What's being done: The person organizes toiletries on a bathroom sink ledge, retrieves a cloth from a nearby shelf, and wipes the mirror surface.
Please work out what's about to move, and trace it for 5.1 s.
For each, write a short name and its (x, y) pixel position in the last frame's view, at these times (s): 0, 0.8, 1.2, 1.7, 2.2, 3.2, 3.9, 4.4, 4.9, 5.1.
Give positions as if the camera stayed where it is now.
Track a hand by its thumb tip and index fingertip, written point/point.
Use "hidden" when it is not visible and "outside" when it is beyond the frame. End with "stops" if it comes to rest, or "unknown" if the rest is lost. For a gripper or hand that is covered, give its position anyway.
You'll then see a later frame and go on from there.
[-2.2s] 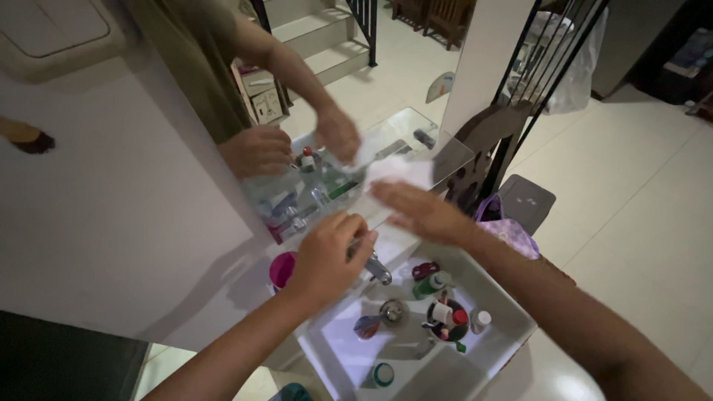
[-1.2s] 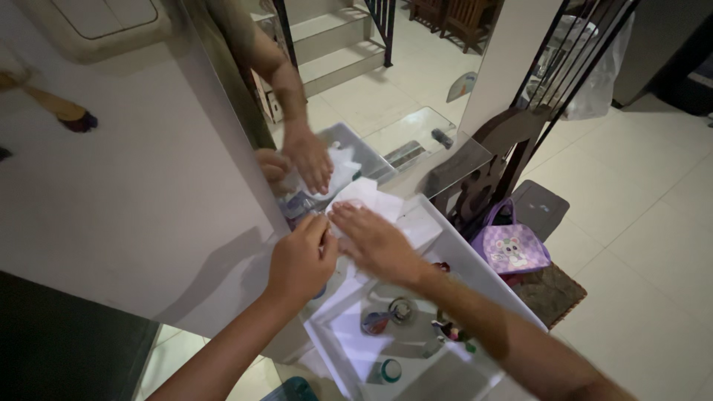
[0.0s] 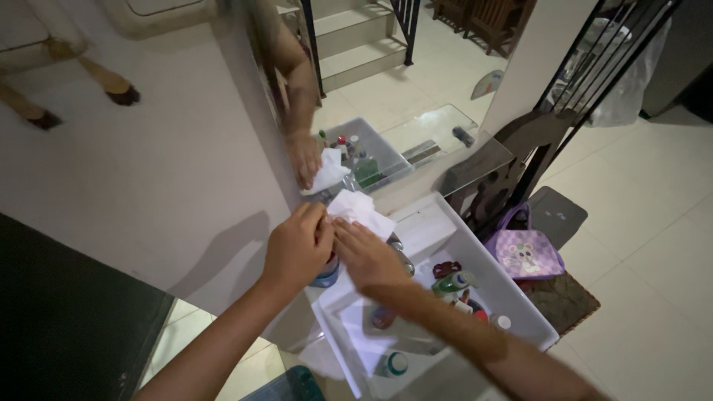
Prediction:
white tissue: (360, 214) (486, 145) (390, 207) (462, 158) (458, 167) (474, 88) (339, 119) outside outside outside
left hand: (327, 220)/(322, 221) (384, 218)/(379, 183) (379, 222)/(376, 183) (377, 225)/(373, 188) (366, 223)/(360, 189) (356, 226)/(350, 192) (357, 235)/(349, 207) (363, 233)/(358, 203) (369, 232)/(366, 206) (371, 232)/(368, 206)
right hand: (343, 256)/(329, 232) (476, 172)/(454, 150) (373, 248)/(355, 228) (454, 180)/(436, 164) (439, 179)/(426, 162) (468, 98)/(486, 70) (347, 163)/(315, 149) (479, 44)/outside (416, 11)/outside (344, 20)/outside

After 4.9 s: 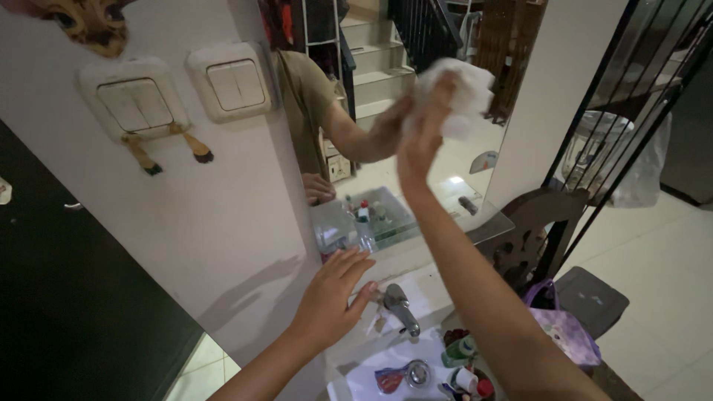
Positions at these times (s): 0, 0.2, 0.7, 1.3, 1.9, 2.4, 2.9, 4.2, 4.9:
white tissue: (459, 94) (393, 79) (418, 55) (479, 47) outside outside outside outside (346, 72)
left hand: (371, 285)/(370, 262) (373, 285)/(372, 262) (380, 283)/(376, 251) (384, 264)/(380, 224) (382, 228)/(376, 185) (379, 214)/(373, 169) (370, 211)/(364, 169) (386, 222)/(381, 183) (374, 262)/(371, 230)
right hand: (416, 114)/(435, 79) (358, 122)/(353, 87) (400, 95)/(379, 77) (442, 33)/(428, 36) (346, 50)/outside outside outside outside (348, 110)/(333, 101)

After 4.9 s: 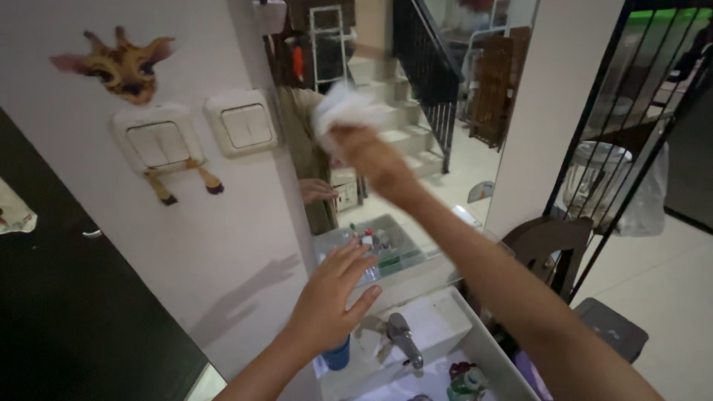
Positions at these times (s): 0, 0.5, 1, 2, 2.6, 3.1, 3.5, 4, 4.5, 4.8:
white tissue: (350, 114) (513, 124) (340, 191) (470, 202) (356, 240) (497, 207) (427, 253) (361, 265) (449, 261) (382, 287)
left hand: (376, 290)/(373, 259) (393, 288)/(388, 258) (371, 296)/(365, 269) (386, 291)/(382, 265) (380, 297)/(375, 269) (391, 295)/(387, 269) (384, 296)/(380, 270) (371, 298)/(368, 272) (383, 295)/(379, 270) (387, 298)/(383, 275)
right hand: (351, 147)/(338, 139) (492, 141)/(505, 116) (321, 231)/(318, 215) (443, 217)/(466, 187) (378, 271)/(363, 259) (504, 242)/(481, 211) (411, 280)/(418, 240) (381, 288)/(375, 269) (462, 261)/(458, 252) (389, 301)/(389, 282)

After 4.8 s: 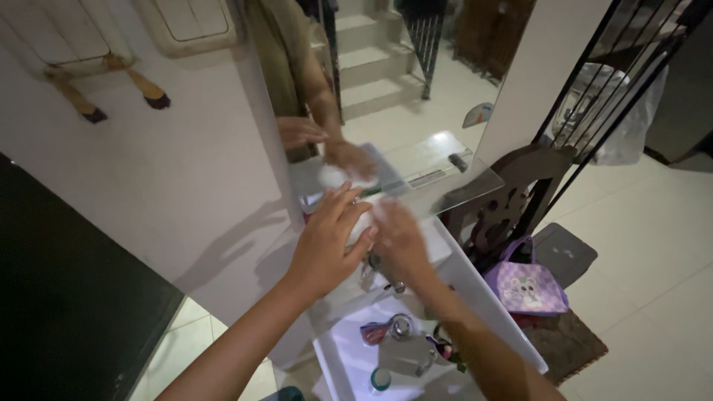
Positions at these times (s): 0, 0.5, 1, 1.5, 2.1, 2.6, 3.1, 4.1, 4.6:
white tissue: (365, 218) (444, 185) (406, 197) (450, 184) (497, 170) (503, 188) (480, 183) (346, 234) (392, 219)
left hand: (373, 230)/(369, 205) (380, 235)/(377, 202) (374, 233)/(370, 201) (348, 233)/(352, 205) (362, 234)/(363, 208) (357, 235)/(356, 211) (349, 237)/(348, 213) (347, 232)/(345, 209) (357, 235)/(356, 210)
right hand: (373, 233)/(373, 213) (458, 204)/(457, 192) (415, 207)/(422, 186) (348, 258)/(343, 246) (499, 185)/(497, 182) (509, 193)/(501, 176) (479, 190)/(477, 181) (352, 246)/(342, 233) (407, 230)/(402, 225)

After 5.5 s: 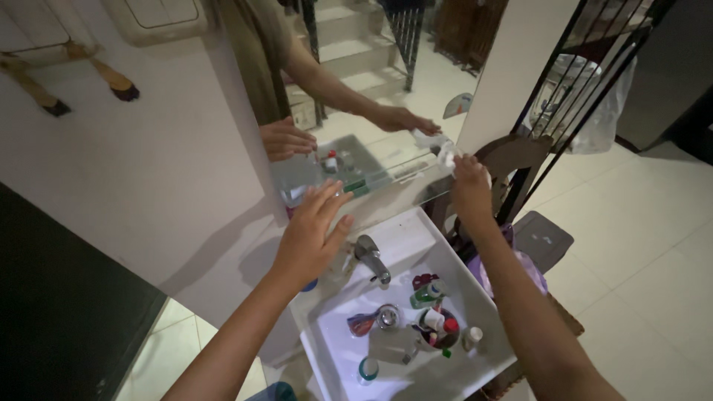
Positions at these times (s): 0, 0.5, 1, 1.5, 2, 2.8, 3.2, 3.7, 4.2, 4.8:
white tissue: (451, 159) (362, 190) (406, 212) (438, 228) (425, 226) (404, 223) (371, 232) (405, 215) (383, 237) (388, 249)
left hand: (350, 218)/(349, 194) (347, 219)/(346, 195) (347, 233)/(346, 208) (379, 254)/(374, 225) (406, 266)/(402, 229) (388, 240)/(375, 205) (398, 235)/(382, 204) (401, 235)/(385, 206) (394, 229)/(377, 198) (374, 231)/(356, 202)
right hand: (459, 183)/(456, 158) (381, 209)/(367, 193) (356, 276)/(337, 263) (444, 232)/(440, 227) (396, 244)/(393, 222) (408, 241)/(402, 219) (383, 247)/(370, 229) (419, 232)/(408, 219) (397, 243)/(385, 222) (408, 258)/(389, 245)

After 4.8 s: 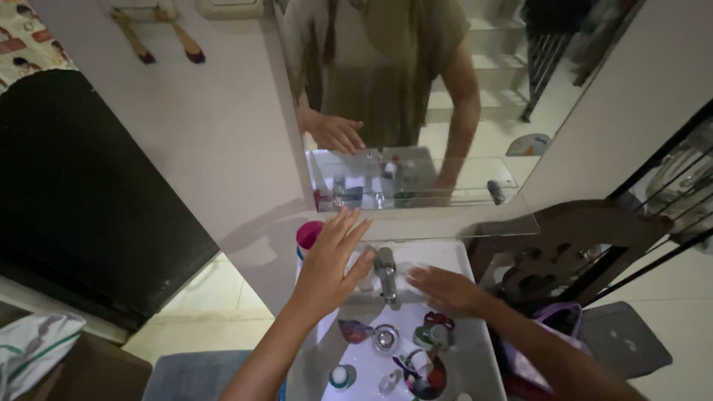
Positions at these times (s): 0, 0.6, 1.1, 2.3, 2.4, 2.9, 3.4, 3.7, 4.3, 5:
white tissue: (410, 278) (425, 253) (406, 277) (363, 261) (359, 272) (359, 256) (347, 258) (354, 265) (356, 269) (340, 254)
stacked pink and blue cups: (309, 239) (309, 239) (309, 239) (309, 239) (309, 239) (309, 239) (309, 239) (308, 251) (310, 257) (308, 303)
left hand: (372, 254)/(367, 219) (371, 256)/(367, 223) (366, 258)/(363, 223) (330, 284)/(332, 243) (328, 284)/(331, 243) (317, 288)/(317, 246) (301, 281)/(286, 246) (319, 277)/(276, 234) (316, 280)/(296, 248) (309, 331)/(299, 287)
right hand: (428, 296)/(412, 275) (427, 274)/(425, 252) (429, 285)/(413, 275) (357, 282)/(352, 264) (356, 293)/(351, 274) (343, 286)/(336, 262) (354, 277)/(340, 258) (354, 298)/(338, 277) (356, 302)/(347, 281) (345, 268)/(334, 255)

